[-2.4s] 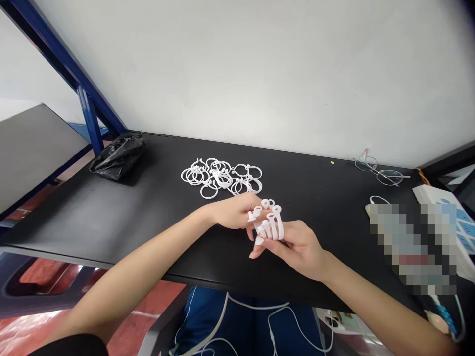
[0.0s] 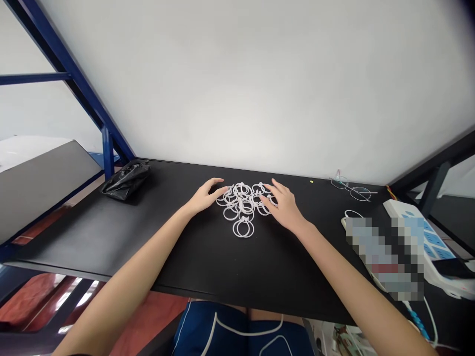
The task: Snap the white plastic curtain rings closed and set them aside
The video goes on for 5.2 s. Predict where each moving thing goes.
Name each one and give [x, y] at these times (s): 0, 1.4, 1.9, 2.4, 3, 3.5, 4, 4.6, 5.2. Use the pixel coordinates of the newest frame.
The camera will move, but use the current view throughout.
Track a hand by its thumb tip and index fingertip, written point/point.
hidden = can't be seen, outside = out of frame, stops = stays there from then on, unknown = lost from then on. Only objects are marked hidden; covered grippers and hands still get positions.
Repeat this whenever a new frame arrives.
pile of white curtain rings: [244, 203] [258, 207] stops
white plastic curtain ring: hidden hidden [224, 198] [222, 194] [228, 196] [229, 200] [227, 198] [237, 197] [244, 200]
left hand: [226, 189]/[225, 182] [225, 198]/[230, 192] [227, 192]/[227, 190] [226, 185]/[226, 186] [232, 191]/[233, 195] [234, 191]/[238, 198] [233, 189]/[240, 193] [240, 189]/[253, 190] [242, 191]/[254, 197]
right hand: [262, 196]/[264, 186] [261, 211]/[252, 211] [265, 207]/[258, 208] [263, 208]/[257, 205] [261, 208]/[257, 208] [260, 209]/[256, 212] [258, 210]/[255, 213] [242, 230]/[239, 219] [259, 213]/[247, 207]

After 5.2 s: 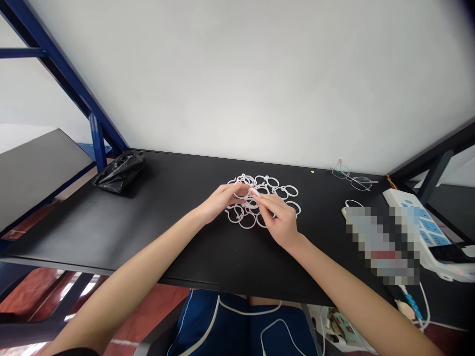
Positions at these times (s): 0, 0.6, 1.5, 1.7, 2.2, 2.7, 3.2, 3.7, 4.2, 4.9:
white plastic curtain ring: [245, 191] [234, 188] [236, 195] [238, 202] [241, 205] [244, 207] [252, 196] [265, 188] stops
left hand: [244, 181]/[255, 188] [239, 181]/[243, 185] [245, 201]/[249, 195] [249, 205]/[251, 199] [250, 204]/[248, 203] [251, 203]/[252, 203] [229, 191]/[241, 187] [239, 204]/[236, 182] [238, 209]/[240, 182] [238, 204]/[240, 178]
right hand: [261, 203]/[249, 198] [260, 200]/[256, 191] [252, 210]/[249, 197] [253, 210]/[248, 197] [253, 212]/[248, 212] [254, 209]/[250, 210] [259, 204]/[258, 209] [267, 199]/[266, 200] stops

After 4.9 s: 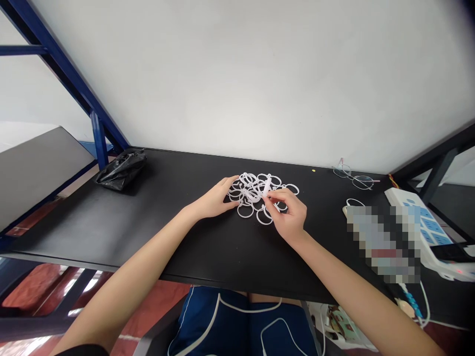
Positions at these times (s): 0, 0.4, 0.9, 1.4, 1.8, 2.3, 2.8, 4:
white plastic curtain ring: [266, 186] [265, 188] [266, 187] [258, 192] [257, 190] [254, 193] [248, 195] [246, 193]
left hand: [239, 202]/[241, 177] [239, 202]/[239, 177] [240, 202]/[240, 178] [239, 202]/[242, 182] [238, 195]/[244, 184] [250, 200]/[256, 183] [252, 206]/[255, 188] [250, 194]/[249, 190]
right hand: [267, 199]/[266, 198] [265, 200]/[264, 198] [265, 199]/[265, 198] [263, 201]/[263, 202] [263, 200]/[260, 198] [262, 202]/[256, 203] [258, 204]/[252, 205] [257, 206]/[253, 202]

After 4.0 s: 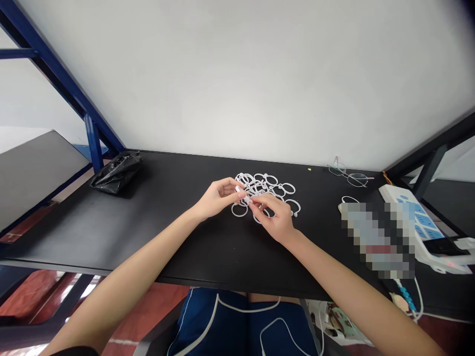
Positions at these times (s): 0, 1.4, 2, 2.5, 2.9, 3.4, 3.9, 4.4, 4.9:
white plastic curtain ring: [242, 193] [242, 196] [242, 197] [243, 198] [241, 197] [244, 200] stops
left hand: [245, 194]/[244, 190] [245, 197]/[238, 197] [245, 194]/[243, 198] [247, 212]/[256, 188] [246, 207]/[253, 194] [247, 211]/[255, 195] [249, 206]/[256, 203] [251, 206]/[259, 208] [251, 207]/[261, 206]
right hand: [253, 206]/[249, 202] [252, 206]/[248, 203] [253, 208]/[249, 205] [258, 204]/[256, 207] [261, 204]/[259, 211] [257, 207]/[256, 213] [259, 205]/[259, 214] stops

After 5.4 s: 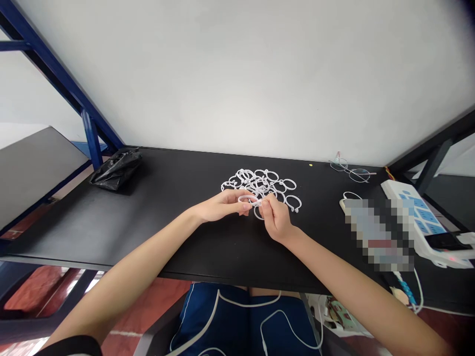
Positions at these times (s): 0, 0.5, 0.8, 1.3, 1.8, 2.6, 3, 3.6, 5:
left hand: [253, 206]/[259, 204] [251, 207]/[258, 203] [251, 207]/[256, 203] [250, 207]/[257, 202] [250, 206]/[257, 200] [251, 212]/[257, 201] [251, 211]/[254, 202] [249, 210]/[248, 207] [203, 176]/[203, 178]
right hand: [262, 202]/[263, 212] [263, 202]/[262, 214] [262, 203]/[258, 211] [261, 202]/[257, 210] [261, 203]/[256, 208] [260, 201]/[255, 206] [260, 202]/[254, 208] [256, 203]/[252, 210] [260, 201]/[254, 206]

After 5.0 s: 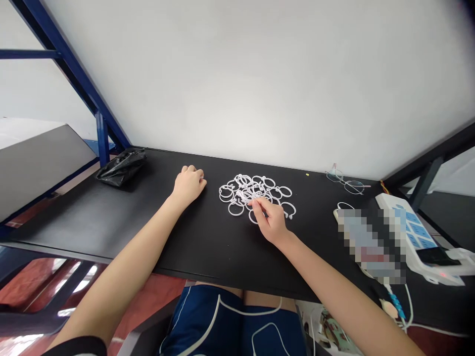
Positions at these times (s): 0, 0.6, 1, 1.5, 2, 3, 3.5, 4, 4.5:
white plastic curtain ring: [226, 194] [226, 194] [226, 196] [226, 198] [229, 201] [240, 197] stops
left hand: [203, 179]/[203, 180] [198, 179]/[199, 176] [226, 196]/[229, 193] [223, 194]/[227, 196] [229, 195]/[230, 204] [248, 206]/[243, 189] [246, 205]/[232, 202] [244, 201]/[238, 198] [246, 207]/[243, 195]
right hand: [255, 204]/[249, 209] [254, 204]/[248, 210] [249, 209]/[245, 214] [249, 209]/[245, 214] [242, 213]/[236, 201] [247, 203]/[245, 201] [251, 204]/[245, 200] [248, 205]/[244, 205] [248, 204]/[246, 205]

